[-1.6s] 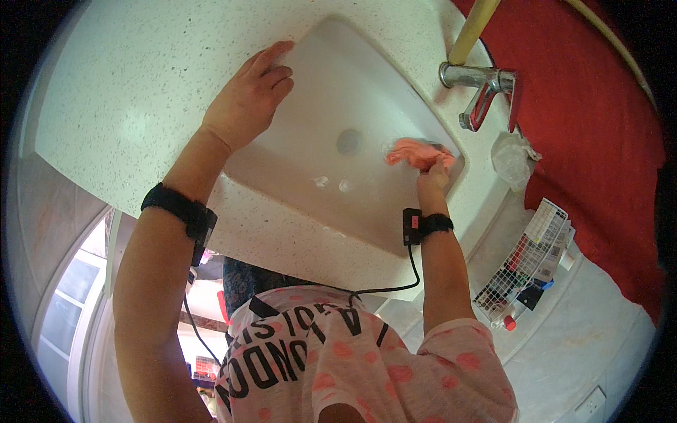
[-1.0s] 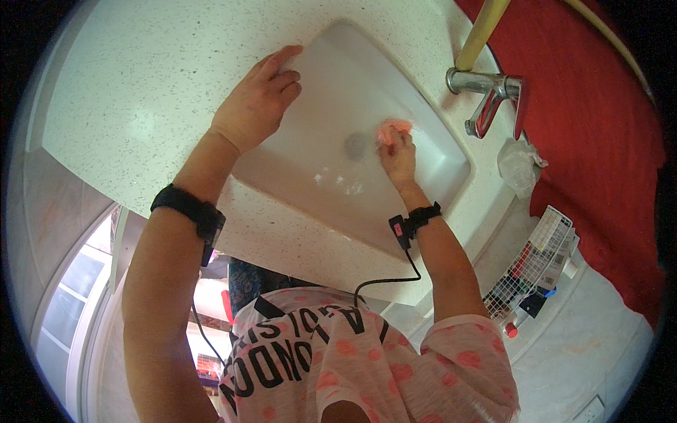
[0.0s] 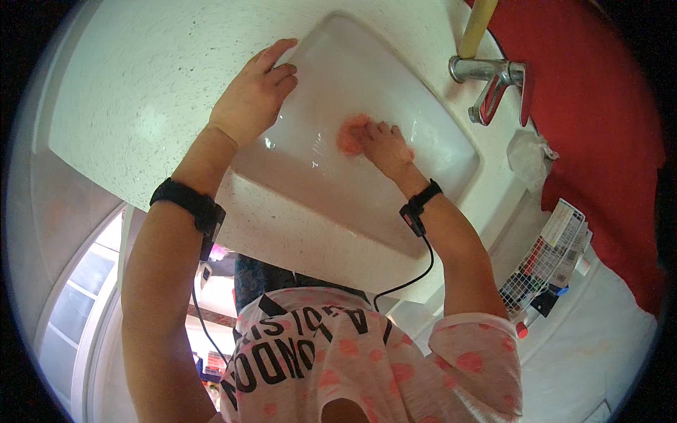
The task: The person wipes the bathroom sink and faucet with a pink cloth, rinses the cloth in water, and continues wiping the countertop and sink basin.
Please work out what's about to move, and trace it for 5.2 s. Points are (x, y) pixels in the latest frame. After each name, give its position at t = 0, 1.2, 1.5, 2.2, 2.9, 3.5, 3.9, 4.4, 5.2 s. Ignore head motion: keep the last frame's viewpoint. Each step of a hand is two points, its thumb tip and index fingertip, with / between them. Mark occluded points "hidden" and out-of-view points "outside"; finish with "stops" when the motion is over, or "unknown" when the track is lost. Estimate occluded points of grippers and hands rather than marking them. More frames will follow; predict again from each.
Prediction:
pink cloth: (360, 135) (365, 148) (377, 172) (372, 190) (372, 190) (372, 190) (372, 190) (315, 164) (363, 174)
left hand: (274, 93)/(293, 79) (271, 93)/(290, 81) (274, 91)/(290, 81) (272, 94)/(291, 82) (269, 94)/(285, 83) (268, 93)/(285, 85) (264, 93)/(282, 85) (276, 99)/(294, 88) (331, 148)/(325, 142)
right hand: (373, 151)/(366, 137) (374, 181)/(372, 145) (377, 189)/(385, 164) (370, 158)/(365, 144) (368, 148)/(365, 139) (361, 138)/(357, 131) (370, 156)/(375, 145) (326, 171)/(322, 156) (370, 163)/(362, 161)

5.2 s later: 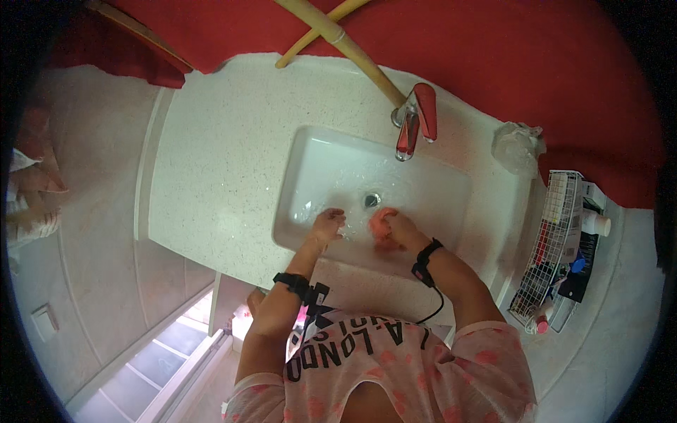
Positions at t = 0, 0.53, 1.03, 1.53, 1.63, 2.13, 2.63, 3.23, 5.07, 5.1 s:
pink cloth: (384, 227) (365, 214) (341, 186) (312, 194) (320, 183) (319, 187) (383, 198) (345, 234) (338, 209) (340, 208)
left hand: (346, 216)/(344, 213) (355, 230)/(352, 203) (320, 203)/(318, 189) (302, 216)/(294, 211) (306, 215)/(298, 210) (314, 210)/(309, 206) (319, 214)/(313, 209) (342, 212)/(341, 210) (332, 192)/(348, 195) (333, 192)/(349, 195)
right hand: (382, 217)/(378, 218) (374, 220)/(372, 215) (347, 180)/(348, 163) (319, 206)/(306, 190) (321, 201)/(310, 178) (328, 190)/(314, 179) (392, 213)/(389, 192) (347, 229)/(341, 224) (337, 205)/(342, 199) (339, 206)/(345, 198)

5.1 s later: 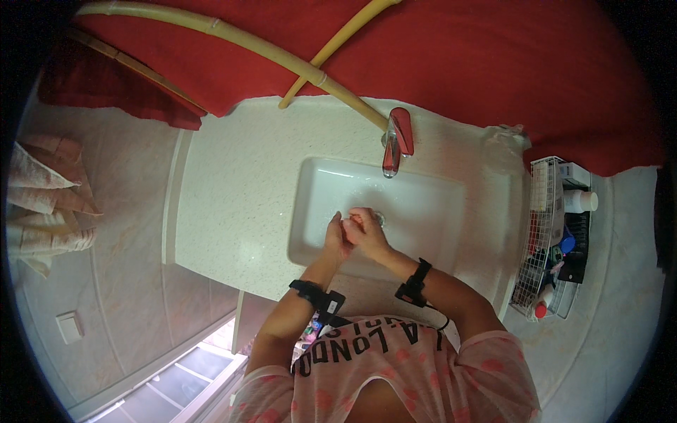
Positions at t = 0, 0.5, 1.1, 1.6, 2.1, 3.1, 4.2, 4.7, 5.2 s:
pink cloth: (349, 226) (366, 239) (366, 221) (372, 220) (356, 230) (359, 242) (435, 242) (388, 242) (389, 222)
left hand: (342, 213)/(356, 215) (356, 221)/(359, 229) (359, 235)/(350, 198) (387, 236)/(380, 203) (366, 238)/(365, 229) (381, 241)/(379, 235) (429, 239)/(435, 229) (403, 244)/(394, 240) (387, 228)/(382, 215)
right hand: (346, 223)/(351, 216) (375, 247)/(375, 225) (377, 221)/(372, 205) (377, 228)/(376, 212) (440, 230)/(439, 233) (373, 228)/(355, 212) (434, 251)/(437, 246) (419, 238)/(409, 216) (397, 223)/(398, 214)

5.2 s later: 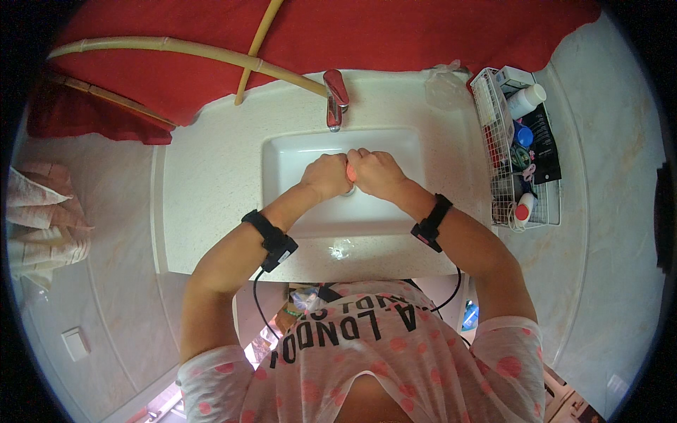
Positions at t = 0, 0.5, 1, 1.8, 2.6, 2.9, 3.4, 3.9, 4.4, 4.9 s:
pink cloth: (350, 172) (347, 180) (348, 183) (329, 178) (344, 155) (345, 154) (339, 156) (352, 163) (343, 168) (338, 173)
chrome faucet lever handle: (337, 88) (337, 88) (337, 88) (330, 86) (327, 70) (326, 69) (317, 70) (330, 76) stops
left hand: (349, 179)/(342, 168) (340, 177)/(339, 168) (348, 183)/(339, 172) (325, 166)/(336, 170) (332, 143)/(344, 140) (335, 142)/(344, 140) (330, 144)/(344, 144) (341, 157)/(347, 162) (310, 154)/(313, 160) (308, 169)/(300, 160)
right hand: (358, 172)/(357, 163) (337, 193)/(343, 186) (341, 199)/(345, 191) (349, 106)/(358, 104) (332, 88)/(341, 75) (331, 86)/(341, 77) (325, 82)/(336, 74) (354, 157)/(356, 162) (367, 153)/(369, 150) (350, 147)/(348, 154)

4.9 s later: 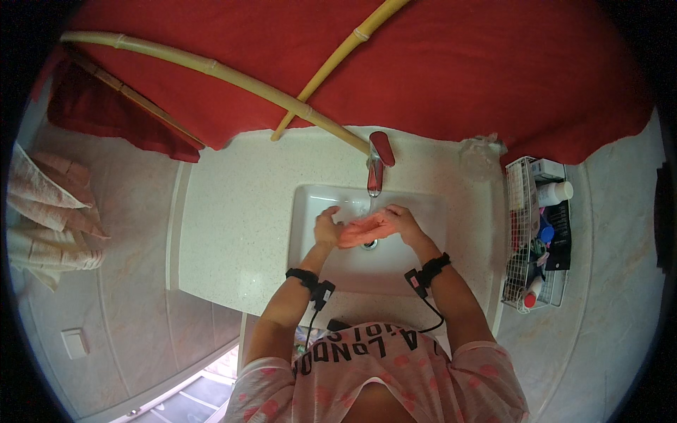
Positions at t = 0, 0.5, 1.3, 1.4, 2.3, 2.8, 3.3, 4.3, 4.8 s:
left hand: (338, 219)/(332, 208) (362, 222)/(365, 217) (350, 227)/(352, 222) (346, 222)/(348, 218) (348, 209)/(347, 211) (367, 220)/(363, 217) (360, 201)/(370, 204) (354, 215)/(367, 212) (369, 216)/(386, 218)
right hand: (384, 207)/(380, 212) (385, 216)/(383, 215) (394, 207)/(391, 208) (399, 202)/(395, 203) (386, 209)/(383, 207) (374, 208)/(375, 209) (369, 231)/(367, 219) (362, 218)/(364, 218) (371, 221)/(377, 220)

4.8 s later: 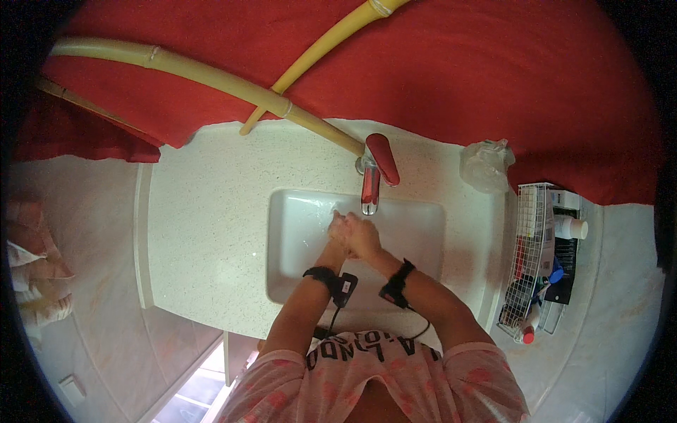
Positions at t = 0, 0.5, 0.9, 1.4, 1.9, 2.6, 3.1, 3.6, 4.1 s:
left hand: (338, 212)/(358, 212) (337, 207)/(356, 205) (338, 205)/(359, 202) (319, 206)/(331, 206) (336, 209)/(348, 210) (327, 209)/(341, 209) (332, 209)/(341, 212) (338, 208)/(354, 214) (328, 206)/(340, 208)
right hand: (343, 224)/(349, 221) (339, 212)/(350, 212) (348, 211)/(357, 210) (348, 212)/(348, 209) (338, 215)/(346, 213) (333, 221)/(340, 216) (336, 214)/(343, 216) (355, 204)/(358, 202) (352, 227)/(351, 218)

